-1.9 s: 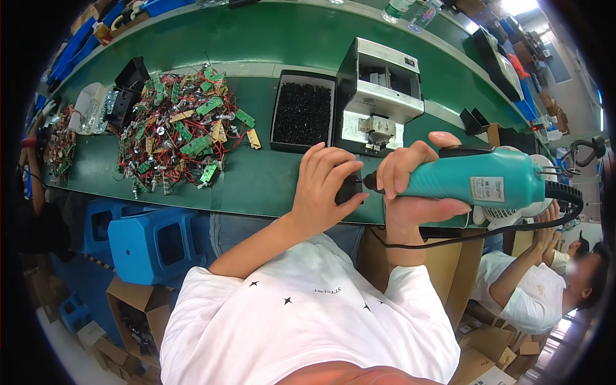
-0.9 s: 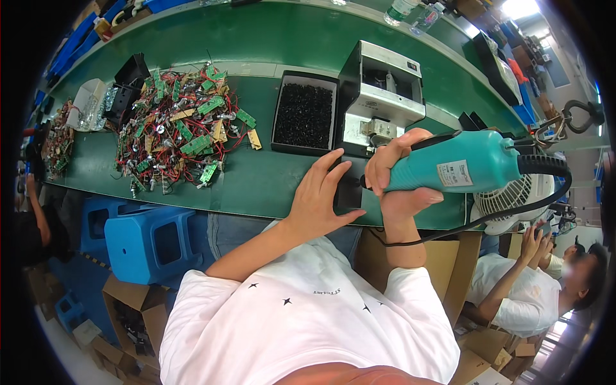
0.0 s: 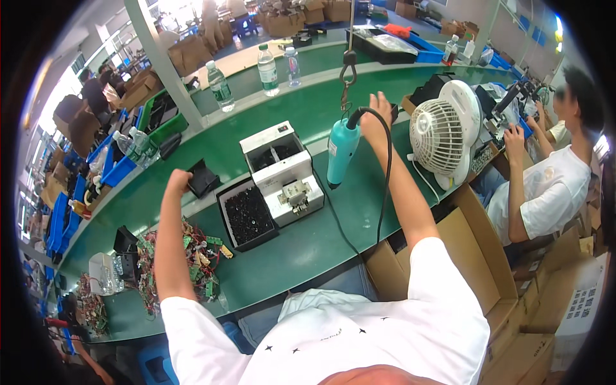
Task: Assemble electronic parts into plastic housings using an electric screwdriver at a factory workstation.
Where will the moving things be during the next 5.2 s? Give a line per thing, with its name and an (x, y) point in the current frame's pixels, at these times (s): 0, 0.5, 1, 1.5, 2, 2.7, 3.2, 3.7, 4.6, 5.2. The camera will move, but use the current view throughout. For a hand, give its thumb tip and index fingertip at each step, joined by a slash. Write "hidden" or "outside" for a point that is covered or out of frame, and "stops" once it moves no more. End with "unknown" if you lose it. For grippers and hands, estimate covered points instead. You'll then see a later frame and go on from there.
teal electric screwdriver: (342, 151) (342, 151) (342, 151) (342, 151) (332, 177) (290, 157) (290, 167) (270, 180) (279, 188) (335, 188)
black plastic housing: (203, 179) (107, 247) stops
black plastic housing: (393, 113) (303, 84) (271, 105) (275, 129) (261, 235) (297, 239) (296, 238) (298, 238) (296, 241) (290, 239)
left hand: (191, 160)/(186, 153) (275, 126)/(271, 111) (261, 133)/(271, 143) (265, 155)/(273, 169) (244, 249)/(255, 244) (289, 251)/(289, 253) (289, 251)/(289, 252) (292, 251)/(290, 253) (295, 253)/(291, 257) (297, 256)/(277, 240)
right hand: (362, 111)/(368, 100) (316, 90)/(313, 87) (277, 130)/(269, 101) (281, 157)/(271, 128) (351, 165)/(325, 147) (318, 159)/(287, 145) (330, 157)/(280, 157) (305, 185)/(261, 177) (304, 201)/(264, 192) (359, 205)/(297, 196)

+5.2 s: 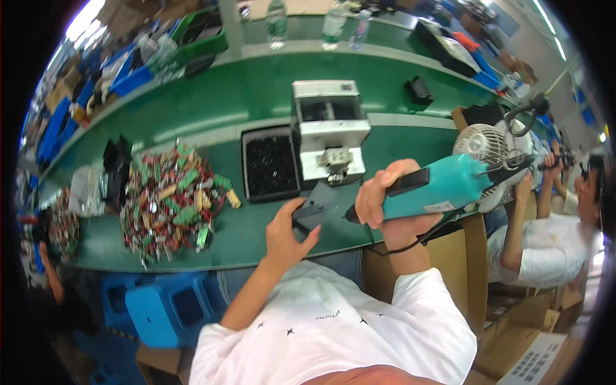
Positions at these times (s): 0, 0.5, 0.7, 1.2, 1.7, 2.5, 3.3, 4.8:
teal electric screwdriver: (428, 190) (427, 127) (427, 127) (427, 127) (427, 127) (427, 127) (403, 129) (404, 151)
black plastic housing: (316, 207) (227, 104) (229, 106) (96, 149) stops
black plastic housing: (418, 91) (418, 91) (418, 91) (392, 65) (309, 120) (304, 152) (320, 213) (324, 213)
left hand: (316, 228)/(302, 203) (209, 91)/(216, 94) (223, 77)/(218, 76) (335, 64)/(344, 35) (298, 128)/(279, 133) (296, 166)/(278, 177) (315, 218)/(303, 224) (317, 218)/(306, 223)
right hand: (445, 219)/(375, 176) (396, 97)/(401, 88) (406, 97)/(424, 94) (417, 53)/(389, 51) (351, 137)/(334, 119) (341, 165)/(338, 158) (406, 154)/(372, 102) (418, 171)/(360, 117)

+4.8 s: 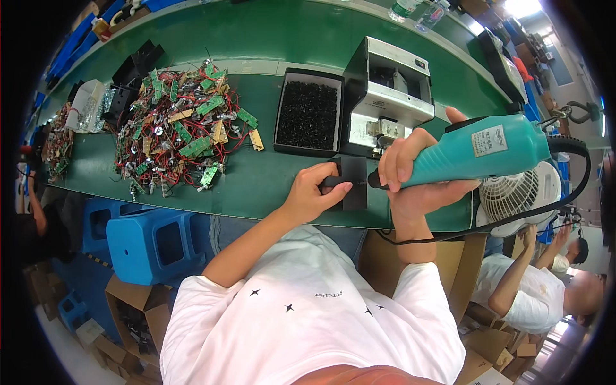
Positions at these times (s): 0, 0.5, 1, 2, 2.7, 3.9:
teal electric screwdriver: (467, 152) (462, 156) (480, 170) (465, 171) (468, 176) (466, 159)
black plastic housing: (350, 183) (351, 182) (349, 175) (346, 202) (338, 199) (321, 12)
black plastic housing: hidden hidden hidden hidden (539, 103) (482, 73)
left hand: (343, 187)/(329, 189) (342, 185)/(328, 190) (348, 198)/(338, 166) (334, 215)/(329, 202) (336, 228)/(360, 213) (266, 83)/(285, 64)
right hand: (490, 183)/(445, 100) (479, 193)/(432, 111) (486, 199)/(449, 130) (476, 193)/(457, 143) (483, 200)/(464, 150) (472, 60)/(474, 61)

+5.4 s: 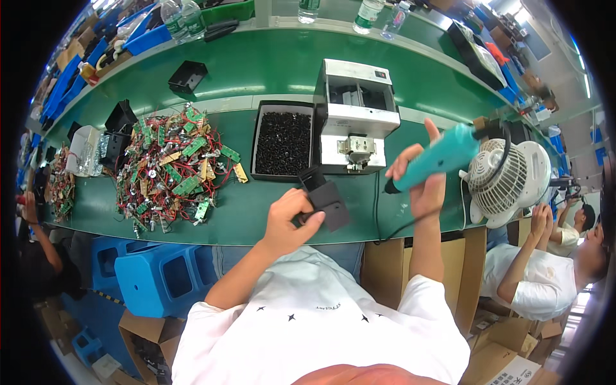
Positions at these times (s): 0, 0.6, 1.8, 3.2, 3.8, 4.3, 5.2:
teal electric screwdriver: (436, 159) (433, 131) (436, 162) (464, 164) (470, 142) stops
black plastic housing: (324, 199) (336, 202) (334, 206) (289, 87) (152, 90) stops
black plastic housing: hidden hidden hidden (533, 136) (533, 136) (489, 102) (369, 105)
left hand: (316, 215)/(307, 219) (330, 213)/(321, 217) (333, 215)/(322, 215) (240, 71)/(242, 65) (309, 178)/(305, 173) (321, 241)/(318, 238) (314, 116)/(312, 124)
right hand: (452, 172)/(427, 124) (453, 157)/(410, 93) (471, 198)/(395, 132) (468, 170)/(443, 134) (438, 89)/(431, 88) (460, 90)/(459, 88) (369, 124)/(376, 101)

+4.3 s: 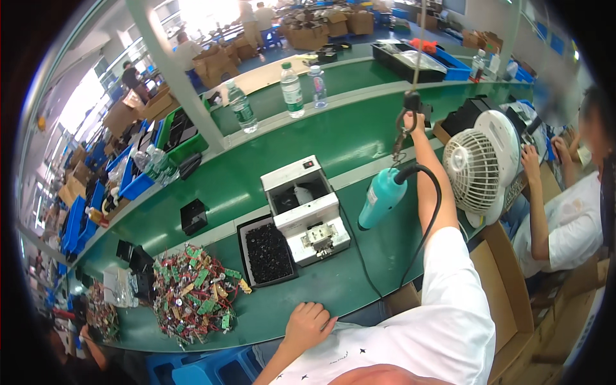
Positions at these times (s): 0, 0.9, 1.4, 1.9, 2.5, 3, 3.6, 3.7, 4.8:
teal electric screwdriver: (381, 198) (381, 198) (381, 198) (384, 227) (342, 219) (343, 217) (359, 255) (342, 267) (407, 248)
black plastic housing: (423, 114) (140, 351) (191, 323) (297, 299) (301, 292) (299, 292) (298, 293) (298, 294) (306, 288)
left hand: (333, 317)/(329, 316) (252, 246)/(255, 251) (265, 264)/(267, 269) (303, 308)/(303, 310) (317, 298)/(315, 302) (318, 298)/(315, 302) (319, 298)/(315, 303) (319, 299)/(314, 303) (306, 302)/(285, 282)
right hand: (408, 111)/(408, 109) (292, 233)/(284, 216) (304, 260)/(301, 252) (407, 235)/(368, 204) (365, 233)/(323, 196) (369, 229)/(324, 194) (428, 275)/(340, 226) (409, 291)/(324, 242) (373, 267)/(358, 227)

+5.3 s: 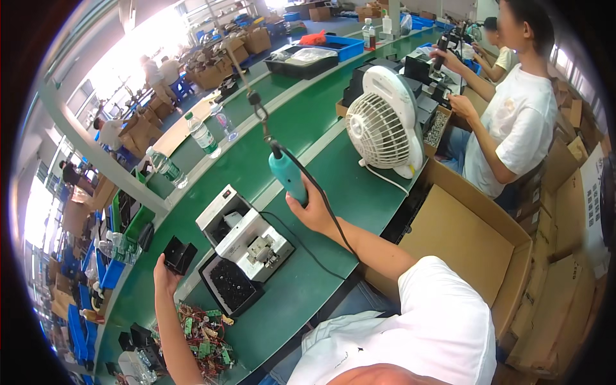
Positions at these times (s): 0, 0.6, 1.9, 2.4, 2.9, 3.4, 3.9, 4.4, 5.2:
teal electric screwdriver: (288, 176) (290, 185) (314, 175) (306, 189) (309, 200) (296, 180) (295, 180) (303, 187) (315, 202)
black plastic housing: (179, 255) (132, 293) stops
left hand: (164, 254)/(171, 251) (229, 297)/(230, 299) (286, 298)/(283, 304) (287, 299)/(284, 304) (287, 298)/(284, 305) (286, 300)/(283, 304) (286, 300)/(283, 305) (286, 300)/(282, 306) (314, 318)/(295, 313)
right hand: (289, 199)/(295, 176) (321, 176)/(313, 163) (318, 173)/(314, 172) (296, 187)/(284, 186) (308, 232)/(282, 219) (291, 217)/(285, 210) (286, 208)/(288, 199) (303, 190)/(291, 190) (302, 121)/(301, 117)

